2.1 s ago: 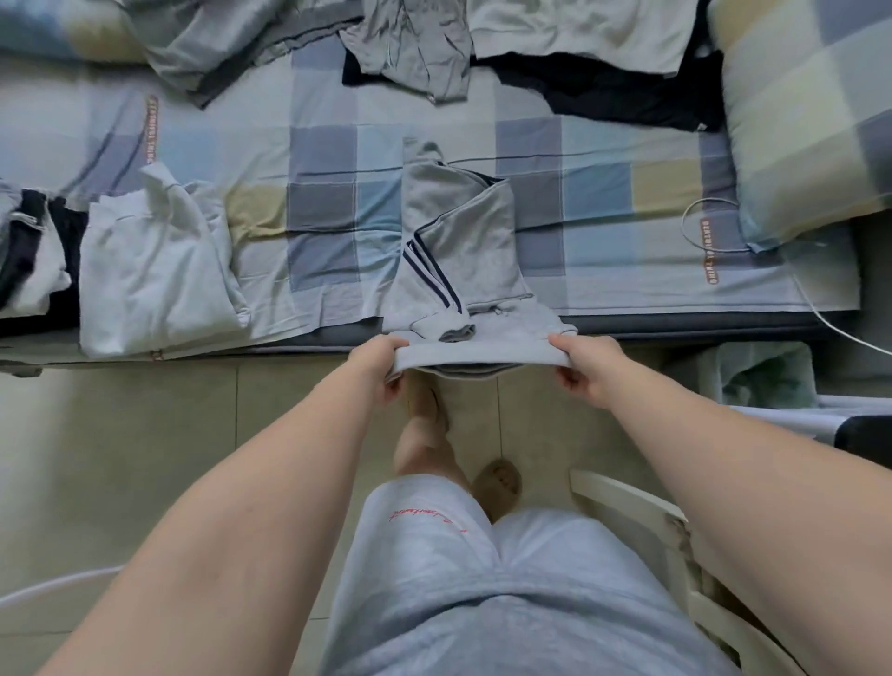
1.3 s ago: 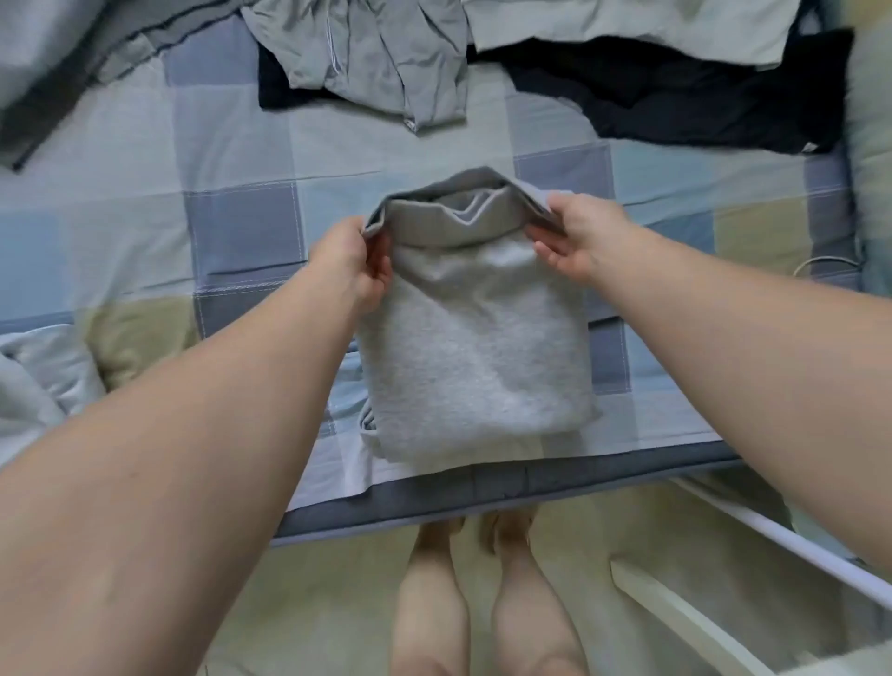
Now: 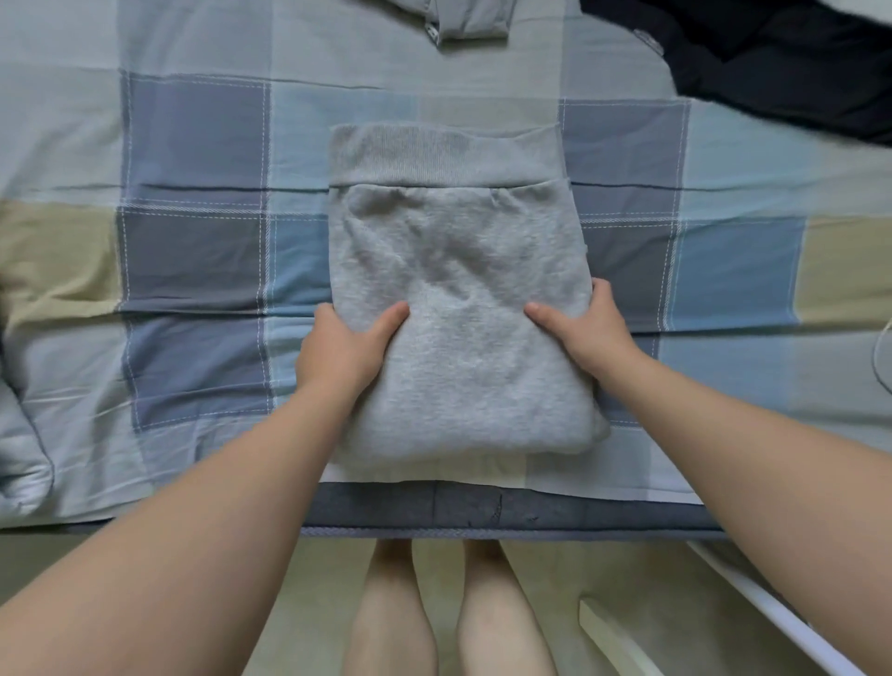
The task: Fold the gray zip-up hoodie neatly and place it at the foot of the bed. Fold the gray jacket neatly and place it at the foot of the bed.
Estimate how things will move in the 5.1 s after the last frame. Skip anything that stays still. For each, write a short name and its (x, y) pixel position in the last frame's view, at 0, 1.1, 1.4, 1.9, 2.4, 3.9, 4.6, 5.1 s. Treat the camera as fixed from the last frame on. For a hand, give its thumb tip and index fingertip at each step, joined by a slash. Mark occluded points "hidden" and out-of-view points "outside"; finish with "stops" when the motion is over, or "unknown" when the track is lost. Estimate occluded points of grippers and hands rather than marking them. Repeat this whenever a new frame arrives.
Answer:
gray zip-up hoodie with striped sleeves: (463, 293) hidden outside outside outside outside stops

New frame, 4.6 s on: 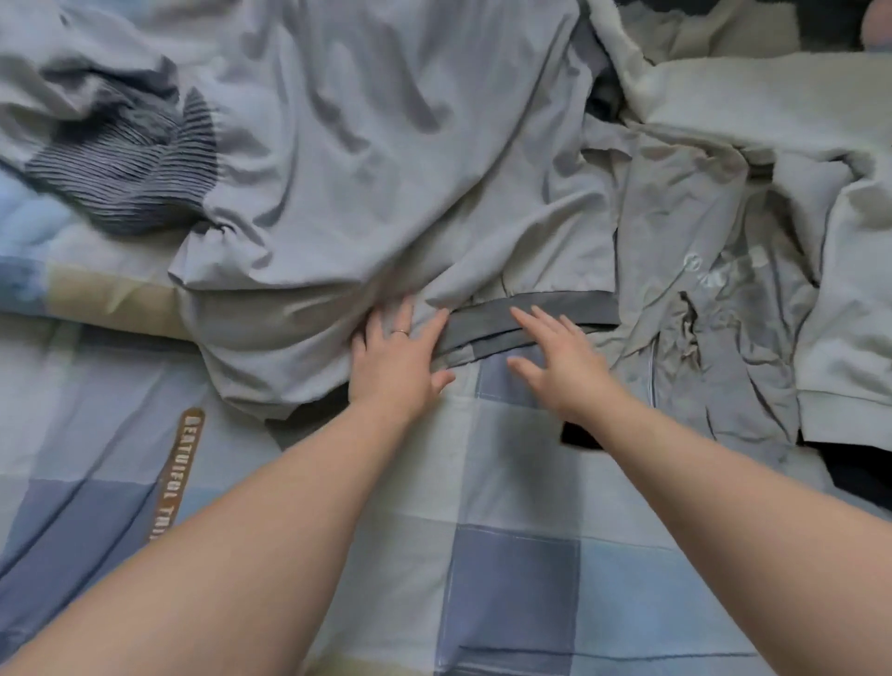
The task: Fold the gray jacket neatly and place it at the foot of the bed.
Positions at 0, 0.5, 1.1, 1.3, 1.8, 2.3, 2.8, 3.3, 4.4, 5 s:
left hand: (453, 367)/(443, 305) (442, 341)/(444, 310) (590, 629)/outside unknown
right hand: (509, 355)/(513, 304) (511, 308)/(503, 310) unknown

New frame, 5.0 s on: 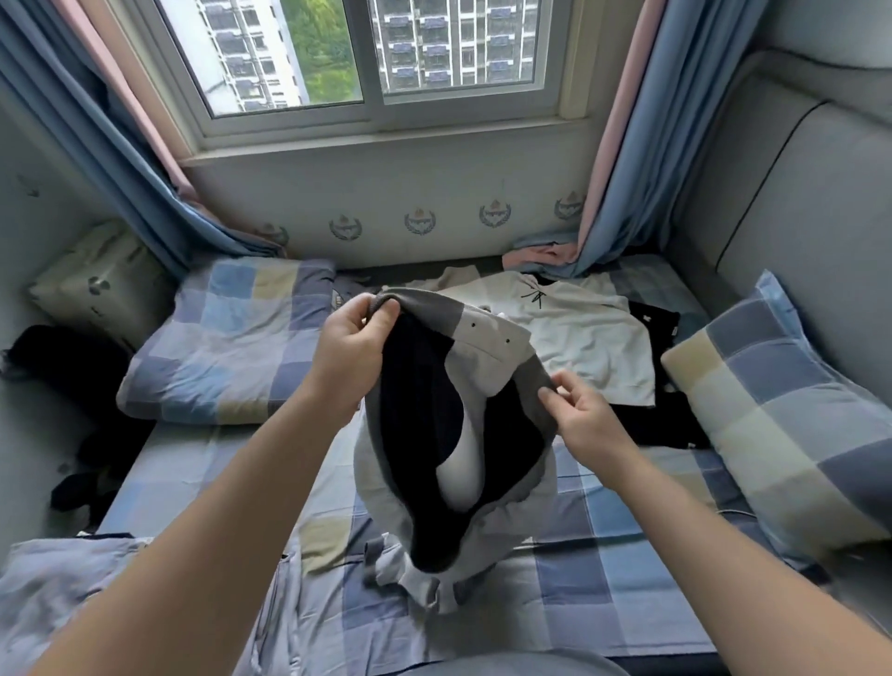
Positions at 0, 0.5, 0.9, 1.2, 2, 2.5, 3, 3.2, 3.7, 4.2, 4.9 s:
gray jacket with dark ribbed panels: (453, 446) (506, 491) (484, 488) (488, 497) (482, 477) (461, 484) (492, 466) (529, 464) (481, 435) (434, 452) (575, 463)
left hand: (397, 300)/(398, 324) (490, 410)/(488, 407) (419, 351)/(429, 363) (440, 390)/(441, 381) (455, 371)/(471, 366) (417, 383)/(408, 349) (446, 385)/(421, 359) (522, 437)/(515, 423) (444, 357)/(452, 378) (380, 318)/(401, 319) (465, 432)/(459, 449)
right hand: (541, 392)/(540, 405) (490, 385)/(490, 382) (575, 452)/(573, 460) (538, 420)/(530, 422) (514, 404)/(517, 359) (515, 477)/(531, 473) (520, 383)/(523, 396) (511, 333)/(502, 337) (557, 314)/(559, 315) (501, 444)/(497, 451) (607, 285)/(590, 301)

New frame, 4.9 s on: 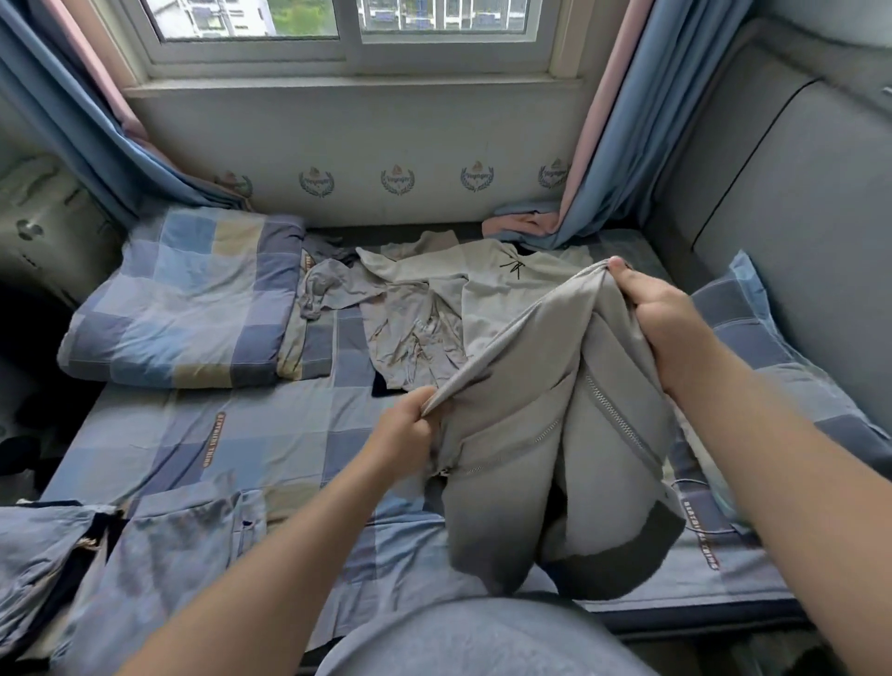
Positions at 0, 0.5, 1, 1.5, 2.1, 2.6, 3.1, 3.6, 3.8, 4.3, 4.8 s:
gray jacket with dark ribbed panels: (557, 439) (426, 465) (440, 455) (483, 442) (396, 473) (361, 478) (358, 436) (313, 463) (287, 525) outside outside
left hand: (443, 404)/(437, 422) (426, 329)/(441, 347) (382, 354)/(357, 373) (444, 402)/(451, 398) (378, 373)/(402, 340) (294, 337)/(313, 313) (278, 345)/(275, 352) (246, 372)/(280, 376) (274, 378)/(243, 391) (221, 584)/(229, 584) outside
right hand: (604, 253)/(584, 270) (430, 448)/(448, 417) (491, 362)/(470, 369) (500, 380)/(480, 378) (445, 408)/(459, 349) (436, 363)/(430, 370) (462, 346)/(455, 353) (437, 345)/(425, 360) (445, 347)/(429, 369) (598, 519)/(604, 566) outside

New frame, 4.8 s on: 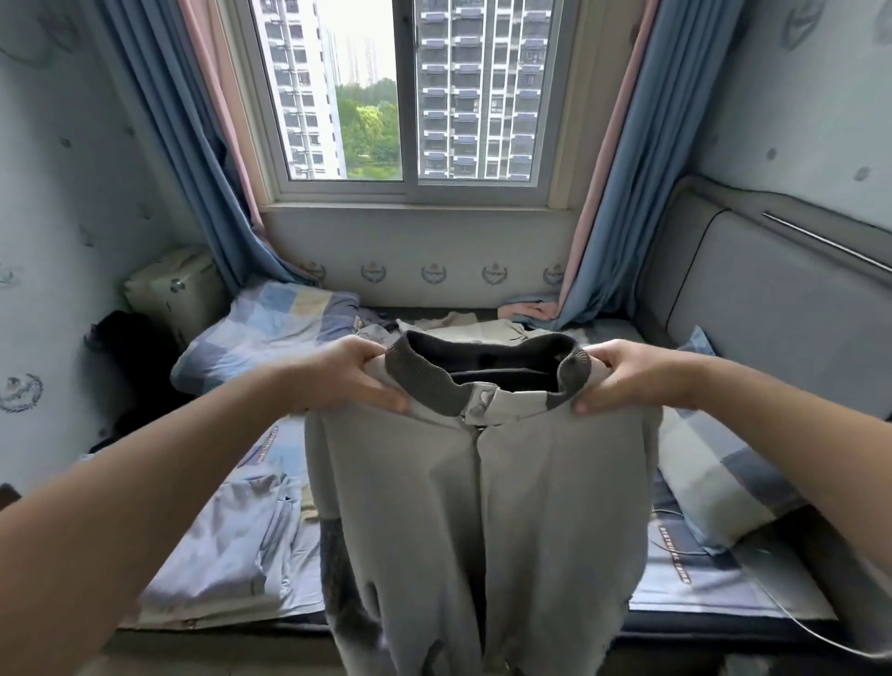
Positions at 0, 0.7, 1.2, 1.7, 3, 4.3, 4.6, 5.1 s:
gray jacket with dark ribbed panels: (481, 516) (445, 394) (432, 412) (440, 438) (438, 477) (454, 467) (475, 446) (489, 424)
left hand: (407, 403)/(406, 389) (375, 309)/(371, 315) (413, 384)/(408, 375) (401, 530)/(407, 502) (344, 566)/(354, 560) (518, 505)/(509, 487) (534, 469)/(528, 453) (570, 448)/(566, 436)
right hand: (574, 415)/(562, 395) (545, 325)/(549, 333) (473, 384)/(491, 372) (488, 518)/(490, 489) (524, 576)/(519, 569) (581, 467)/(583, 465) (637, 439)/(634, 434) (618, 452)/(633, 438)

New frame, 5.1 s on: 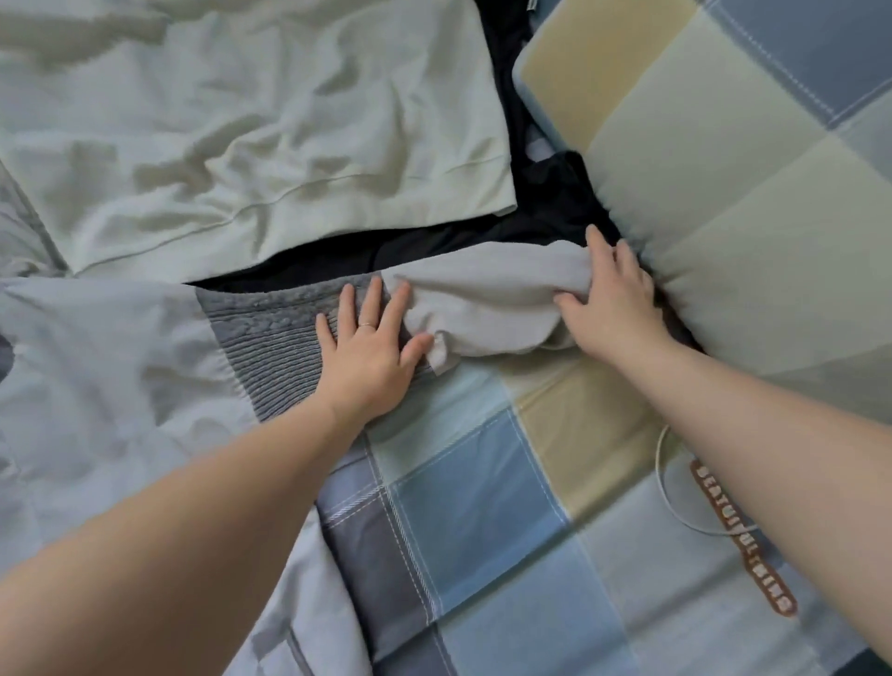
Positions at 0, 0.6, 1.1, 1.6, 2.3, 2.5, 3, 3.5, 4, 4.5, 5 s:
gray jacket with dark ribbed panels: (98, 411) (156, 385) (202, 372) (184, 388) (99, 481) (79, 614) (79, 614) outside outside outside outside
left hand: (426, 331)/(405, 286) (436, 340)/(407, 287) (515, 346)/(501, 284) (415, 324)/(411, 286) (422, 328)/(415, 285) (294, 397)/(291, 351) outside outside outside outside outside
right hand: (558, 295)/(592, 230) (623, 267)/(628, 248) (720, 259)/(692, 231) (465, 325)/(470, 278) (540, 310)/(554, 263) (401, 358)/(413, 294) outside outside outside outside outside

